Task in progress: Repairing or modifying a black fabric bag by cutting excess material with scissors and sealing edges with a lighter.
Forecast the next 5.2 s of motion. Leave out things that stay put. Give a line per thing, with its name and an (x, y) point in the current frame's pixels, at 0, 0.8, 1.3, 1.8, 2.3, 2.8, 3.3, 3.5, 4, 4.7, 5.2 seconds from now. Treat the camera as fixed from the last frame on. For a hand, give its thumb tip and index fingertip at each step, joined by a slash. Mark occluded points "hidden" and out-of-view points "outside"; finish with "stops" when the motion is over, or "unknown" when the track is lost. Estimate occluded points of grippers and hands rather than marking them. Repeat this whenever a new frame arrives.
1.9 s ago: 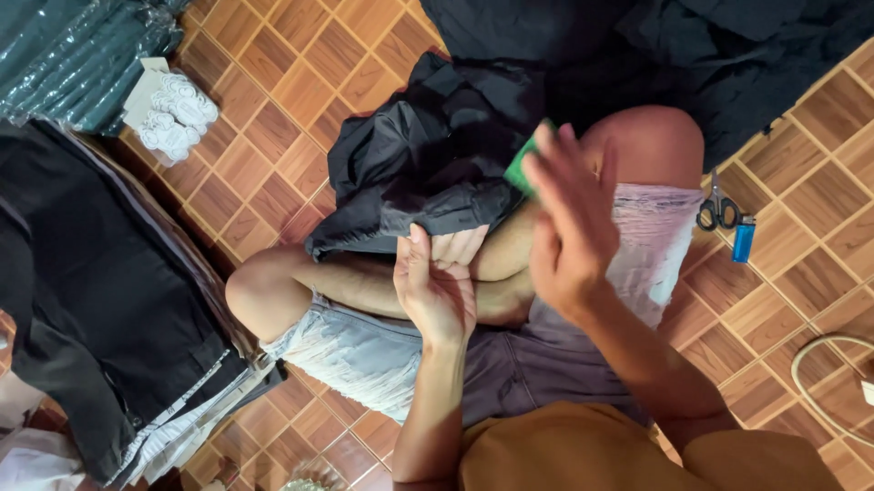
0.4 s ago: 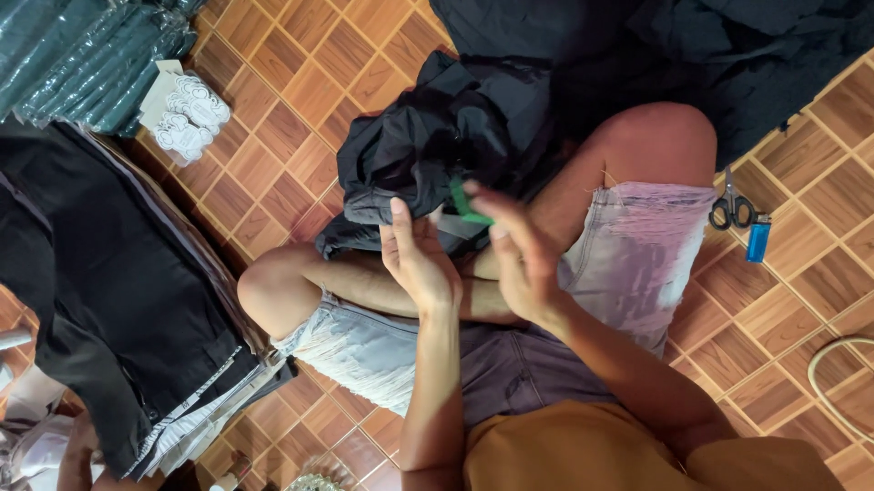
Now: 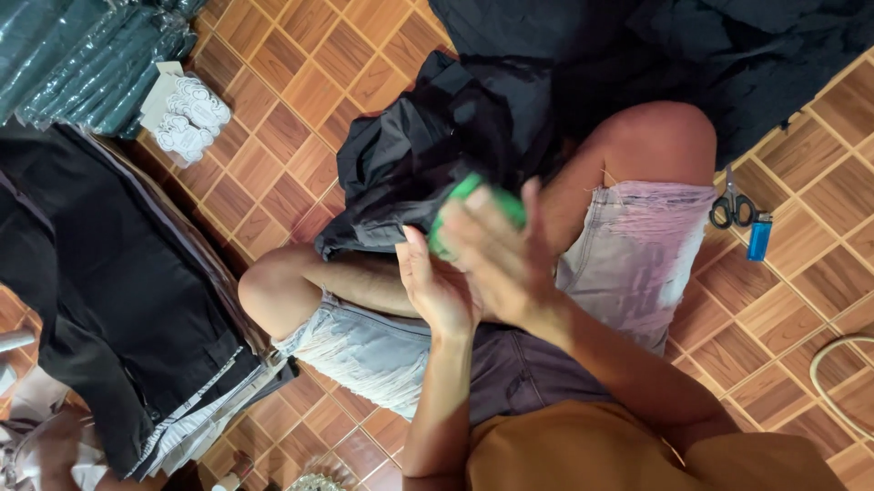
black fabric garment: (440, 150) (440, 154) (437, 168) (455, 185) (471, 174) (481, 161) (477, 162) (479, 154) (474, 154) (466, 148) (488, 188)
green scouring pad: (471, 211) (499, 231) (523, 217) (619, 234) (649, 222) (710, 166) (583, 187) (570, 184) (590, 195) (592, 267) (686, 284)
left hand: (405, 236)/(422, 231) (353, 245)/(379, 244) (425, 284)/(443, 273) (548, 351)/(566, 348) (538, 232)/(522, 238) (502, 211)/(513, 207) (471, 173)/(511, 183) (466, 171)/(505, 182) (495, 171)/(543, 170) (525, 171)/(559, 169) (455, 179)/(455, 180)
right hand: (475, 252)/(448, 223) (460, 230)/(457, 183) (481, 216)/(489, 221) (574, 227)/(562, 210) (607, 236)/(594, 213) (678, 178)/(716, 136) (605, 216)/(589, 184) (597, 203)/(580, 177) (600, 242)/(582, 201) (548, 265)/(567, 209) (657, 237)/(657, 234)

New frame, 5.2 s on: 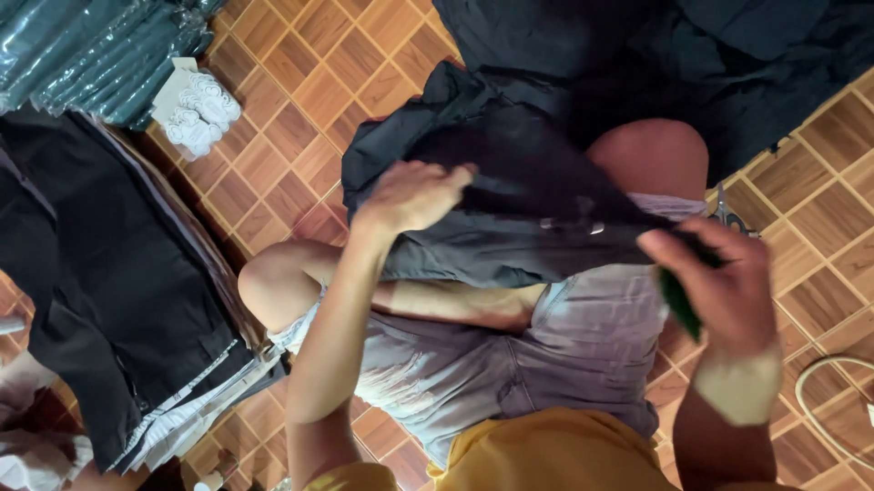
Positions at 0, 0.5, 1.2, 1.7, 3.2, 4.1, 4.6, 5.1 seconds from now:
black fabric garment: (492, 191) (519, 187) (523, 177) (515, 179) (514, 173) (514, 181) (500, 191) (501, 183)
green scouring pad: (681, 293) (723, 205) (466, 264) (463, 317) (527, 225) (428, 352) (498, 322) (531, 315)
left hand: (459, 181)/(459, 183) (424, 214)/(409, 218) (439, 223)/(497, 193) (421, 206)/(478, 164) (494, 255)/(479, 230) (371, 236)/(457, 200) (404, 261)/(393, 256) (434, 280)/(416, 232)
right hand: (655, 246)/(655, 243) (727, 176)/(733, 174) (490, 293)/(470, 280) (488, 329)/(455, 322) (503, 217)/(483, 182) (460, 369)/(433, 363) (497, 318)/(478, 312) (531, 305)/(522, 291)

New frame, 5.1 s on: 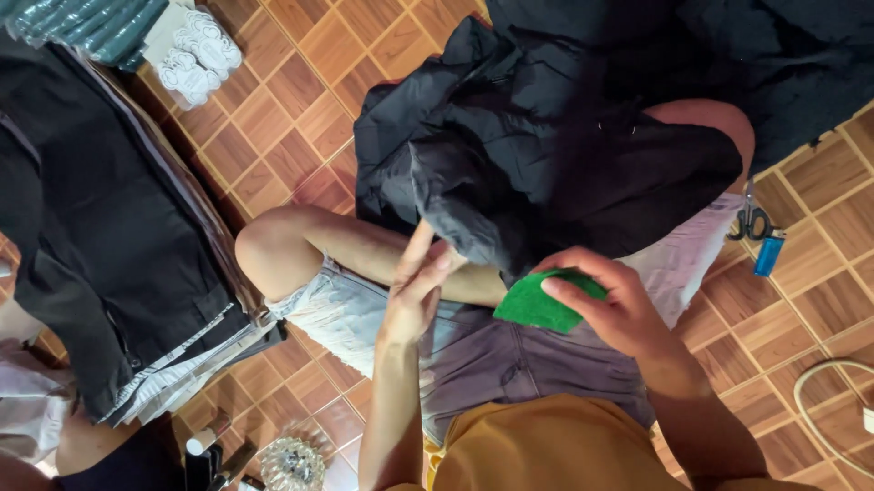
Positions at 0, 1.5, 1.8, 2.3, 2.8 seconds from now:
green scouring pad: (546, 300) (533, 372) (569, 302) (534, 265) (610, 229)
left hand: (446, 256)/(430, 204) (372, 253)/(403, 168) (376, 254)/(402, 155) (462, 239)/(461, 213) (418, 244)/(426, 235)
right hand: (547, 290)/(539, 274) (545, 362)/(524, 363) (527, 316)/(535, 286) (496, 263)/(505, 257) (607, 222)/(619, 170)

